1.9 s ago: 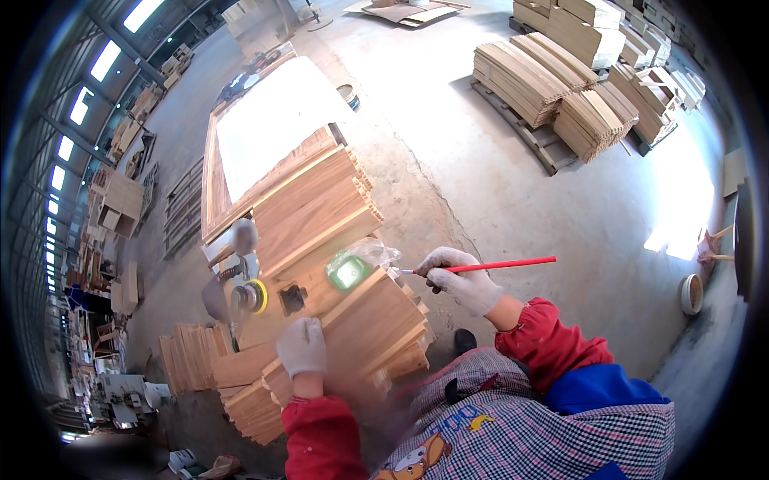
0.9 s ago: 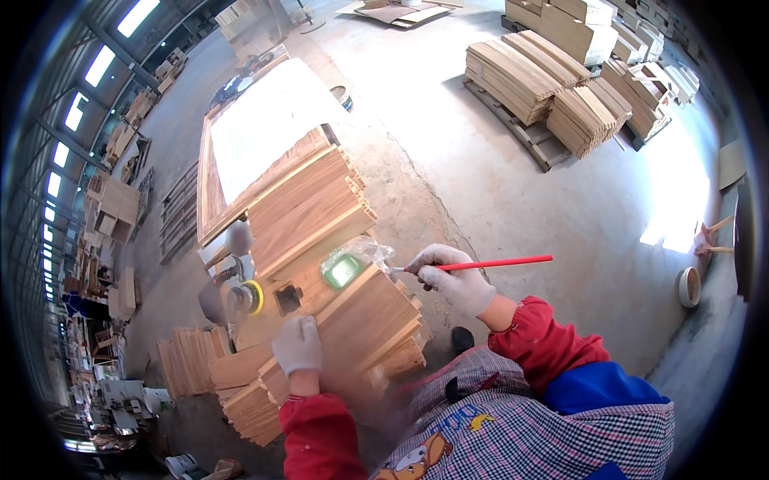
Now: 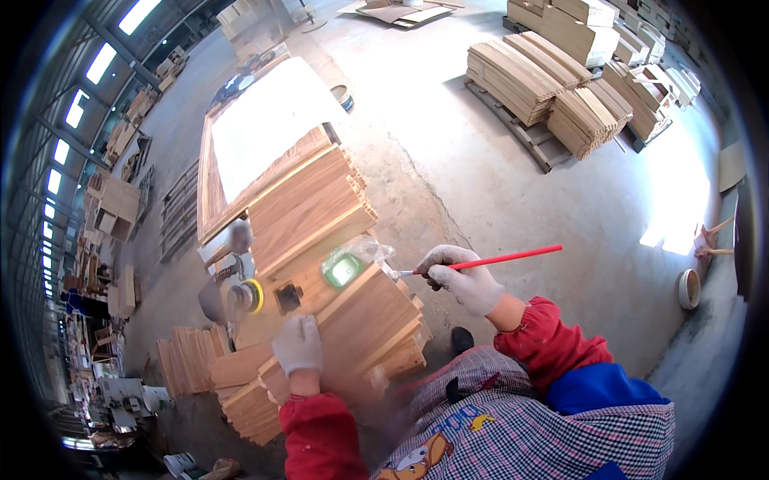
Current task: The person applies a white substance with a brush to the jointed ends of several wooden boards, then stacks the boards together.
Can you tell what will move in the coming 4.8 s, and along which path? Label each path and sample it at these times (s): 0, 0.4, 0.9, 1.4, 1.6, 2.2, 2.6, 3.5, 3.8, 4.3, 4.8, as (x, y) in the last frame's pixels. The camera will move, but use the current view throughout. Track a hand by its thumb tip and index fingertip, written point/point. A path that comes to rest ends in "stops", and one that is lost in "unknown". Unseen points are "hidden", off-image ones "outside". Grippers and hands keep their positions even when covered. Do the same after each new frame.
red-handled brush: (481, 262) (488, 283) (480, 280) (497, 282) (494, 291) (506, 322) (505, 300) (513, 314) (514, 320) (510, 307) (524, 270)
bundle of dovetailed wooden boards: (348, 336) (347, 334) (348, 336) (349, 337) (348, 339) (349, 337) (350, 335) (349, 335) (349, 336) (348, 336) (324, 358)
left hand: (309, 318)/(307, 322) (308, 319)/(308, 321) (311, 318)/(310, 320) (314, 317)/(313, 320) (313, 316)/(311, 321) (313, 313)/(311, 320) (314, 311)/(311, 317) (314, 311)/(311, 318) (313, 311)/(310, 316) (315, 310)/(312, 312) (368, 353)/(362, 341)
right hand: (432, 274)/(422, 274) (437, 293)/(430, 291) (430, 286)/(422, 285) (448, 291)/(438, 290) (450, 294)/(440, 293) (460, 321)/(453, 319) (452, 305)/(444, 302) (466, 315)/(454, 311) (465, 318)/(456, 317) (470, 305)/(460, 304) (485, 254)/(476, 243)

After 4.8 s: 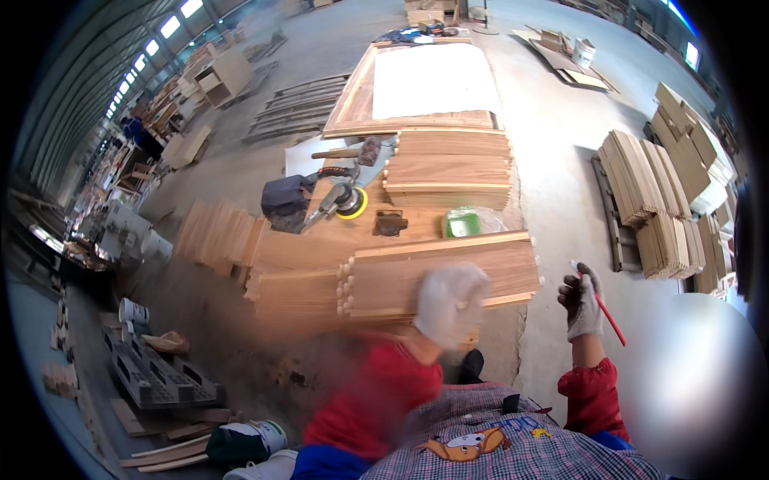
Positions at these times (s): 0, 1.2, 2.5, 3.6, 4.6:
red-handled brush: (600, 304) (561, 347) (501, 306) (541, 290) (545, 277)
bundle of dovetailed wooden boards: (435, 278) (393, 241) (420, 285) (412, 295) (413, 293)
left hand: (481, 293)/(480, 280) (335, 242)/(362, 224) (395, 277)/(390, 265) (399, 271)/(393, 266) (401, 272)/(394, 266)
right hand: (583, 274)/(575, 265) (546, 358)/(540, 295) (487, 310)/(493, 278) (512, 271)/(503, 263) (509, 263)/(501, 265)

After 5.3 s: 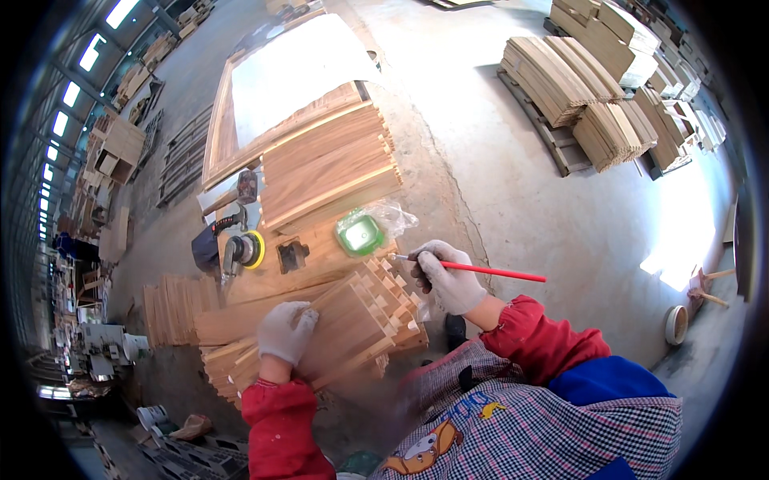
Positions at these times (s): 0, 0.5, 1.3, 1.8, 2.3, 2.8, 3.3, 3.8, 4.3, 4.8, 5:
red-handled brush: (471, 268) (477, 273) (473, 240) (476, 299) (478, 306) (480, 296) (478, 334) (494, 321) (488, 332) (445, 325) (413, 318)
right hand: (422, 260)/(414, 264) (426, 267)/(417, 272) (423, 246)/(419, 262) (427, 290)/(422, 284) (437, 294)/(430, 289) (433, 290)/(421, 284) (439, 315)/(434, 309) (454, 310)/(445, 300) (456, 324)/(443, 317) (430, 321)/(419, 299) (408, 324)/(397, 301)

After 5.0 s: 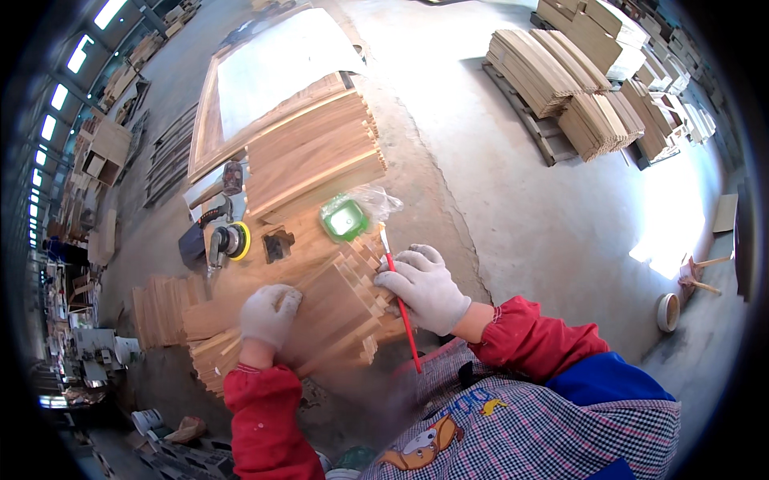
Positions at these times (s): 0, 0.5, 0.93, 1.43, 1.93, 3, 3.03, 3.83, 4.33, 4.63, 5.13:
red-handled brush: (400, 300) (415, 282) (388, 204) (368, 194) (401, 212) (454, 214) (453, 214) (447, 210) stops
right hand: (395, 307)/(383, 282) (408, 289)/(394, 259) (358, 210)/(355, 212) (350, 211)/(349, 213) (388, 206)/(380, 211) (410, 223)/(405, 226) (410, 224)/(404, 227) (395, 225)/(391, 228) (396, 228)/(394, 229) (403, 221)/(400, 224) (405, 217)/(399, 222)

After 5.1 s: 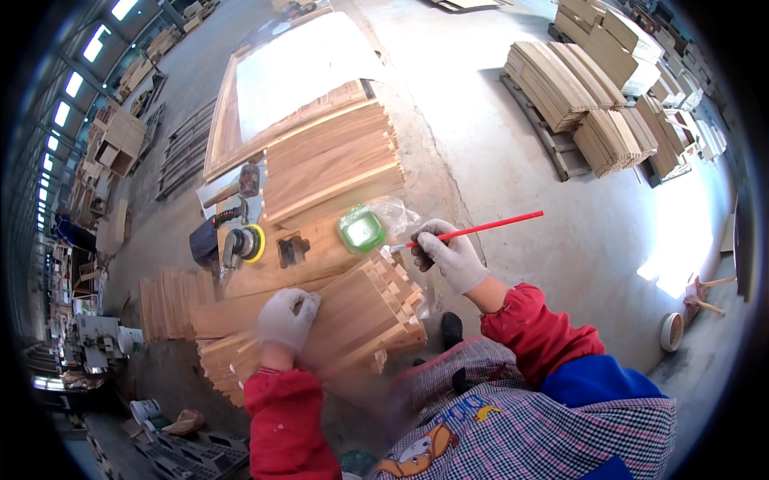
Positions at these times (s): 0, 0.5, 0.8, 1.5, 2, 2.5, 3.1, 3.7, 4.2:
red-handled brush: (465, 232) (469, 239) (473, 224) (470, 232) (478, 249) (463, 223) (481, 244) (481, 252) (492, 259)
right hand: (424, 233)/(418, 237) (417, 246)/(415, 248) (423, 234)/(420, 237) (424, 238)/(419, 241) (428, 256)/(426, 260) (416, 244)/(418, 251) (432, 252)/(431, 257) (433, 258)/(430, 260) (443, 274)/(443, 280)

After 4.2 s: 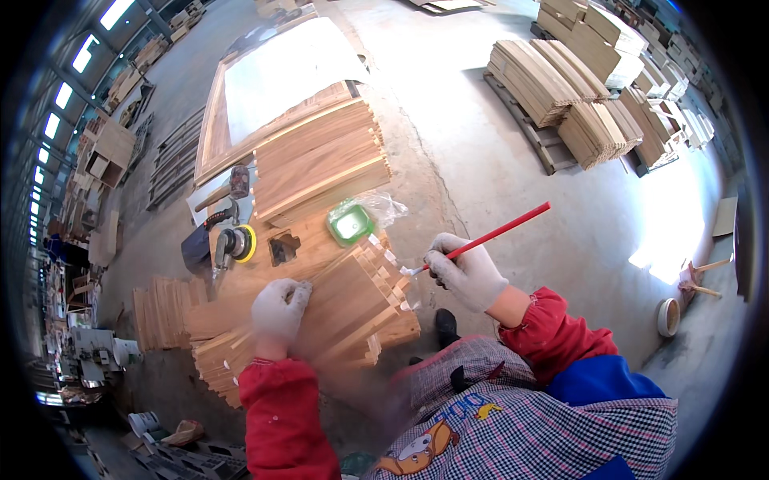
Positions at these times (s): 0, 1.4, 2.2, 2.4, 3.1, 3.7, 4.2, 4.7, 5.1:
red-handled brush: (479, 241) (491, 240) (355, 217) (369, 198) (407, 211) (459, 202) (457, 210) (464, 217) (463, 215)
left hand: (306, 286)/(299, 293) (307, 283)/(300, 291) (293, 299)/(289, 295) (293, 298)/(288, 294) (290, 294)/(288, 293) stops
right hand: (432, 257)/(433, 264) (443, 237)/(434, 241) (348, 227)/(351, 228) (352, 214)/(353, 218) (391, 209)/(385, 211) (416, 216)/(408, 222) (413, 226)/(408, 231) (413, 234)/(407, 236) (414, 224)/(406, 226)

